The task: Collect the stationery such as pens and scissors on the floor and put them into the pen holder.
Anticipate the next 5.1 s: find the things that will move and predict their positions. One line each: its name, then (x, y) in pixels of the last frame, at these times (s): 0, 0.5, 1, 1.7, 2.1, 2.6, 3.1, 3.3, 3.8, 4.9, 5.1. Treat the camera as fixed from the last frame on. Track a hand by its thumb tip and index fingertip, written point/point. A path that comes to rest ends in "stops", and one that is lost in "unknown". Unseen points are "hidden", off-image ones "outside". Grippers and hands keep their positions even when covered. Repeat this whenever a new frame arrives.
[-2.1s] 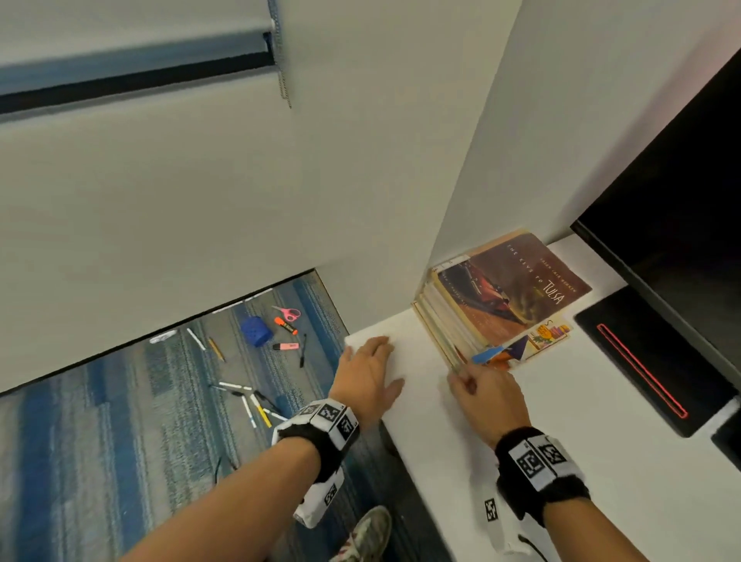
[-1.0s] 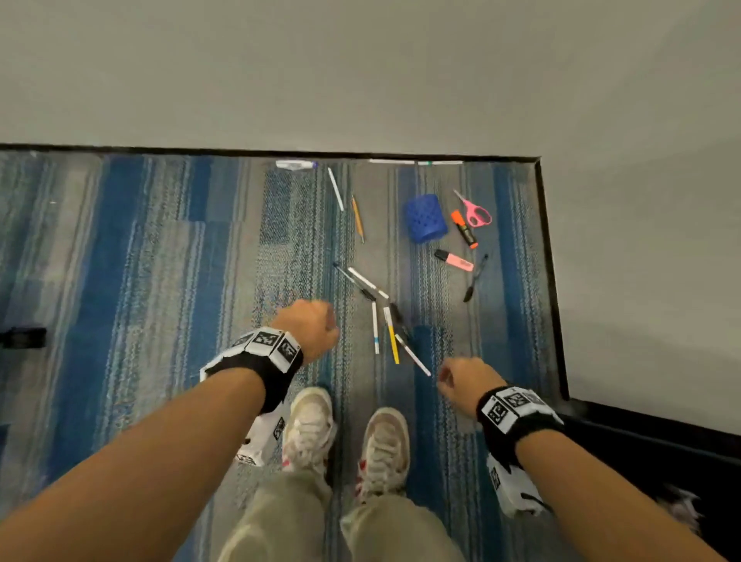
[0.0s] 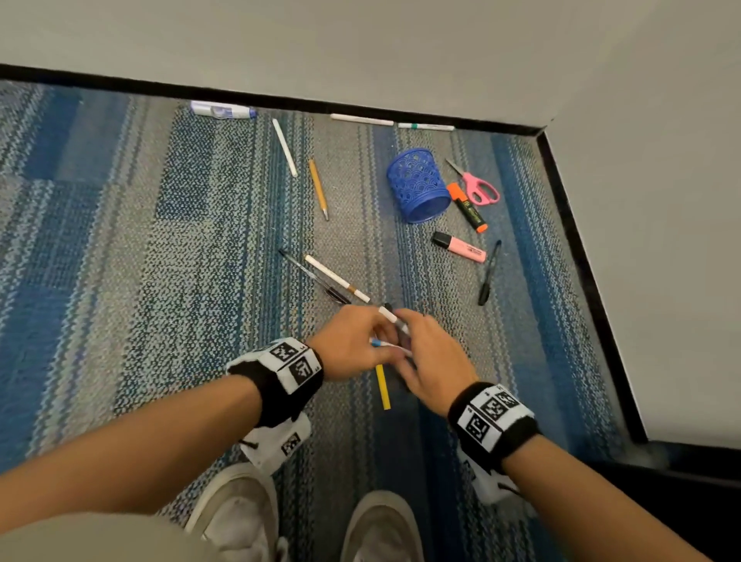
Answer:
yellow and white marker: (383, 387) (370, 349) hidden hidden hidden hidden hidden hidden hidden hidden hidden
white marker with blue band: (388, 345) (388, 322) (409, 292) (480, 294) (440, 260) (462, 268) (403, 116) (416, 30) (487, 167) (474, 191) (463, 205)
white marker with brown band: (337, 278) (337, 278) (337, 278) (356, 278) (371, 246) (445, 307) hidden hidden hidden hidden hidden
white marker with black band: (394, 320) (390, 314) (428, 303) (476, 290) (432, 253) (455, 262) (395, 117) (409, 33) hidden hidden hidden
black marker: (394, 315) (401, 312) (409, 308) (473, 285) hidden hidden hidden hidden hidden hidden hidden
clear pen with black cap: (315, 277) (315, 277) (315, 277) (315, 277) (315, 277) (326, 291) (354, 131) (359, 115) hidden hidden hidden
black ballpoint pen: (490, 273) (490, 273) (490, 273) (483, 301) (448, 247) hidden hidden hidden hidden hidden hidden
left hand: (400, 354)/(394, 345) (350, 341)/(347, 326) (398, 295)/(389, 299) (327, 274)/(330, 265) (354, 262)/(346, 266) (302, 290)/(303, 270) (343, 149)/(337, 164) (350, 103)/(339, 125) (318, 181)/(317, 174) (335, 139)/(310, 137) (312, 166)/(285, 168)
right hand: (390, 356)/(396, 317) (390, 333)/(408, 322) (386, 320)/(400, 320) (494, 291)/(489, 280) (417, 261)/(421, 265) (434, 269)/(430, 285) (362, 137)/(373, 157) (379, 64)/(381, 76) (460, 172)/(468, 179) (458, 202)/(475, 187) (454, 215)/(472, 202)

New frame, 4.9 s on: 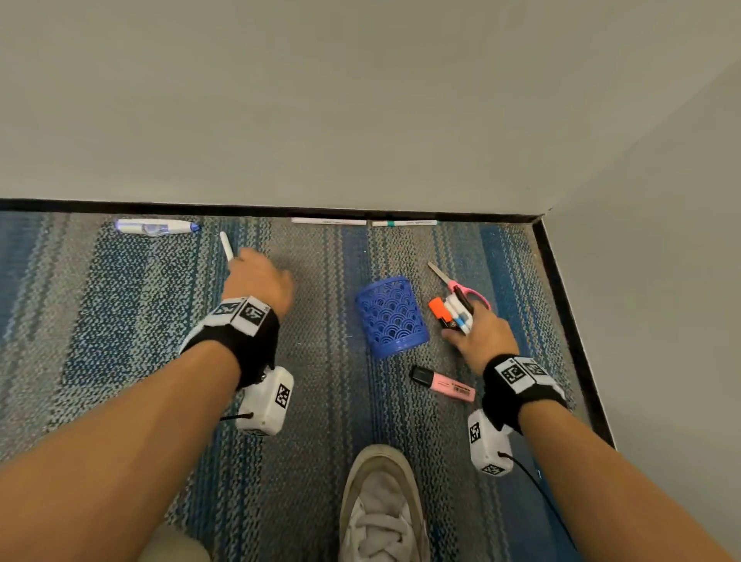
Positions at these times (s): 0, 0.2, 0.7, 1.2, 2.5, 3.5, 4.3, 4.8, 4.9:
blue perforated pen holder: (391, 315) (391, 315) (391, 315) (391, 315) (402, 297) (394, 303) (362, 297) (322, 282) (306, 271)
orange and black highlighter: (441, 311) (437, 325) (462, 310) (494, 290) hidden (459, 285) (387, 271) (340, 262) (330, 260)
pink highlighter with black cap: (442, 384) (442, 384) (433, 378) (484, 276) hidden (442, 290) hidden hidden hidden
plain white pen: (228, 249) (234, 260) (325, 251) (418, 229) (522, 406) (431, 301) hidden hidden hidden
white marker with blue band: (460, 317) (449, 329) (446, 385) (494, 299) hidden (447, 328) hidden hidden hidden
left hand: (290, 268)/(261, 263) (264, 294)/(232, 296) (311, 265)/(305, 271) (377, 251)/(385, 269) (409, 305)/(385, 292) (402, 342)/(394, 274) (372, 339)/(361, 275) (339, 322)/(316, 265) (320, 308)/(293, 253)
right hand: (442, 330)/(462, 306) (438, 341)/(459, 321) (432, 396)/(445, 376) (477, 274)/(481, 275) (524, 368)/(528, 373) (428, 294)/(433, 290) (375, 300)/(366, 274) (373, 316)/(337, 256) (350, 298)/(336, 224)

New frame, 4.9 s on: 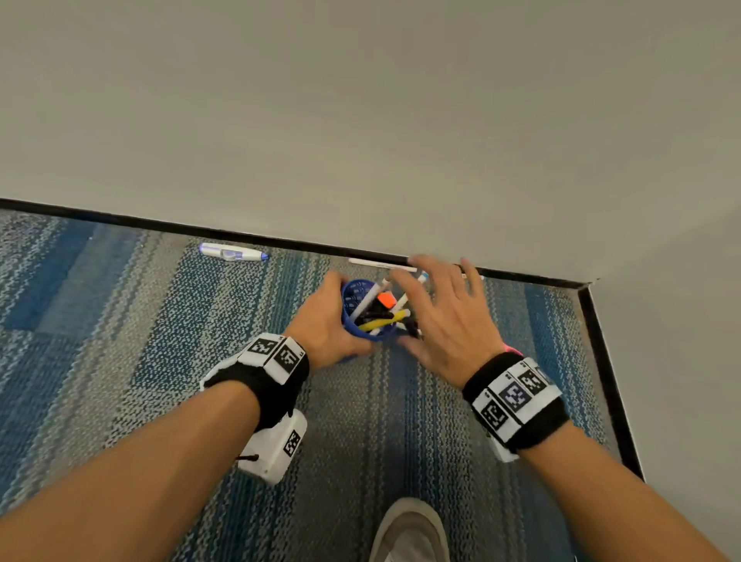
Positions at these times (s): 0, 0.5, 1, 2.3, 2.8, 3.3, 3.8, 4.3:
blue perforated pen holder: (362, 311) (286, 296) (305, 296) (313, 305) (316, 301) (321, 287) (317, 278) (314, 280)
orange and black highlighter: (383, 302) (307, 278) (324, 287) (332, 299) (335, 296) (342, 284) (343, 276) (340, 277)
plain white pen: hidden (385, 340) (385, 340) (382, 434) (449, 354) (450, 315) (425, 279) (400, 286)
orange mechanical pencil: hidden (367, 333) (423, 299) (381, 427) (421, 362) (454, 310) (423, 272) (399, 271)
yellow and white marker: (384, 321) (319, 298) (339, 309) (347, 322) (350, 318) (358, 302) (358, 293) (354, 295)
white marker with blue band: hidden (322, 282) (338, 294) (347, 307) (348, 304) (356, 289) (356, 282) (354, 282)
white marker with brown band: (367, 300) (291, 275) (313, 276) (323, 288) (326, 285) (334, 274) stops
black ballpoint pen: hidden (367, 399) (367, 399) (372, 431) (470, 334) (445, 314) (422, 295) (401, 279)
left hand: (375, 348)/(356, 293) (306, 322)/(279, 276) (330, 330)/(301, 280) (333, 342)/(304, 287) (338, 336)/(310, 286) (341, 316)/(314, 270) (339, 303)/(314, 256) (338, 307)/(312, 258)
right hand: (404, 342)/(402, 274) (395, 350)/(377, 318) (412, 316)/(423, 312) (388, 457)/(394, 443) (429, 379)/(451, 363) (451, 329)/(462, 321) (434, 287)/(440, 276) (412, 282)/(412, 272)

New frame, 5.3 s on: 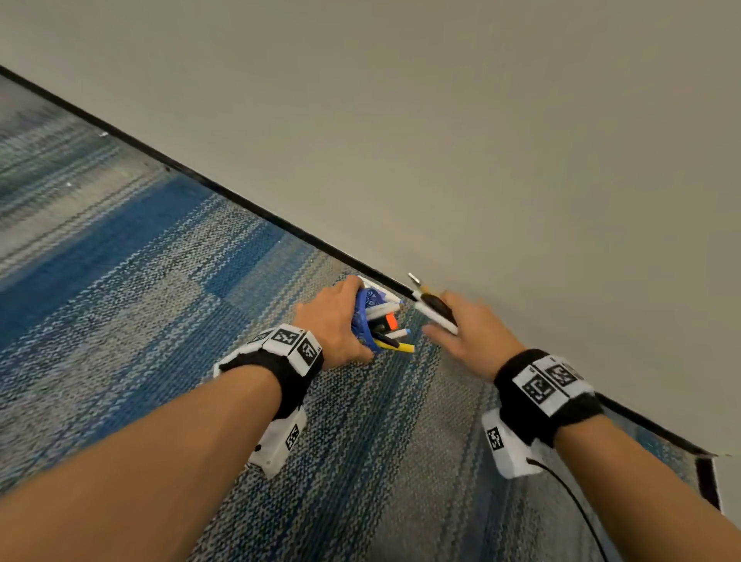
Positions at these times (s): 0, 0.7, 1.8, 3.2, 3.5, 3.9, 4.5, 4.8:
blue perforated pen holder: (365, 320) (308, 332) (455, 377) (547, 411) outside hidden hidden hidden
pink scissors: hidden hidden hidden (550, 400) outside hidden hidden hidden
orange and black highlighter: (389, 322) (335, 319) hidden hidden outside hidden hidden hidden
white and blue correction pen: hidden (371, 288) (498, 343) hidden hidden hidden hidden hidden
orange mechanical pencil: (425, 291) (314, 302) hidden hidden hidden hidden hidden hidden
yellow and white marker: (397, 346) (345, 337) (489, 380) (602, 437) outside hidden hidden hidden
white marker with blue band: (398, 334) (344, 325) hidden hidden hidden hidden hidden hidden
left hand: (378, 356)/(365, 299) (324, 359)/(305, 309) (478, 400)/(447, 360) (595, 470)/(535, 383) outside unknown
right hand: (428, 325)/(436, 319) (346, 279)/(351, 268) (492, 347)/(532, 303) (631, 402)/(607, 383) outside unknown

